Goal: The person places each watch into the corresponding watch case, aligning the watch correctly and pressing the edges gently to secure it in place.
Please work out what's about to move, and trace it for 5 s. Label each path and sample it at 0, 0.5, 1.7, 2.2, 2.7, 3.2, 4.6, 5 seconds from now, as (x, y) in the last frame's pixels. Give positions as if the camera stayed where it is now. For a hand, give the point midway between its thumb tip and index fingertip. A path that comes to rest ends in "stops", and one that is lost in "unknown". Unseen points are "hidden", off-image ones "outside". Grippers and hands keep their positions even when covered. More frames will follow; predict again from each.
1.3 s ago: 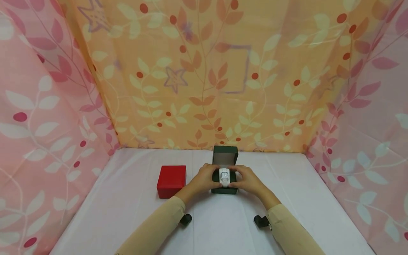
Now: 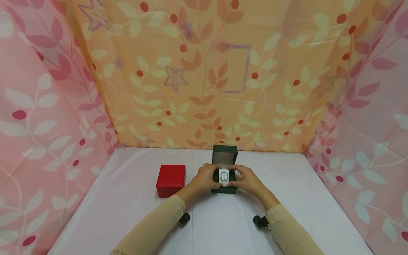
left hand: (221, 178) (221, 178) (221, 178) (221, 177) (219, 172) (213, 165) (212, 149) (214, 149)
right hand: (227, 177) (227, 178) (227, 176) (228, 175) (233, 173) (237, 170) (241, 153) (238, 153)

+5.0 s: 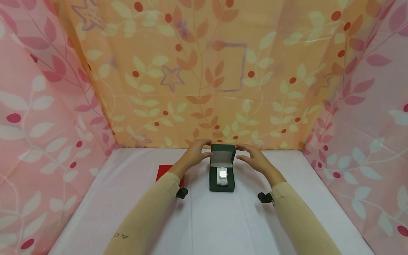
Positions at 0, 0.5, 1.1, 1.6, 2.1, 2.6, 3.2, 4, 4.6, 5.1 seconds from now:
left hand: (211, 148) (213, 149) (213, 151) (213, 153) (212, 154) (212, 155) (212, 157) (212, 161) (212, 163) (213, 165)
right hand: (236, 151) (234, 150) (234, 151) (234, 153) (234, 155) (234, 157) (235, 159) (235, 162) (235, 164) (235, 166)

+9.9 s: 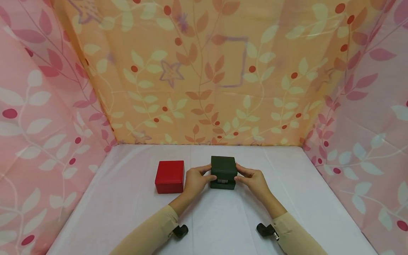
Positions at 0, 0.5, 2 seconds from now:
left hand: (214, 171) (213, 174) (212, 179)

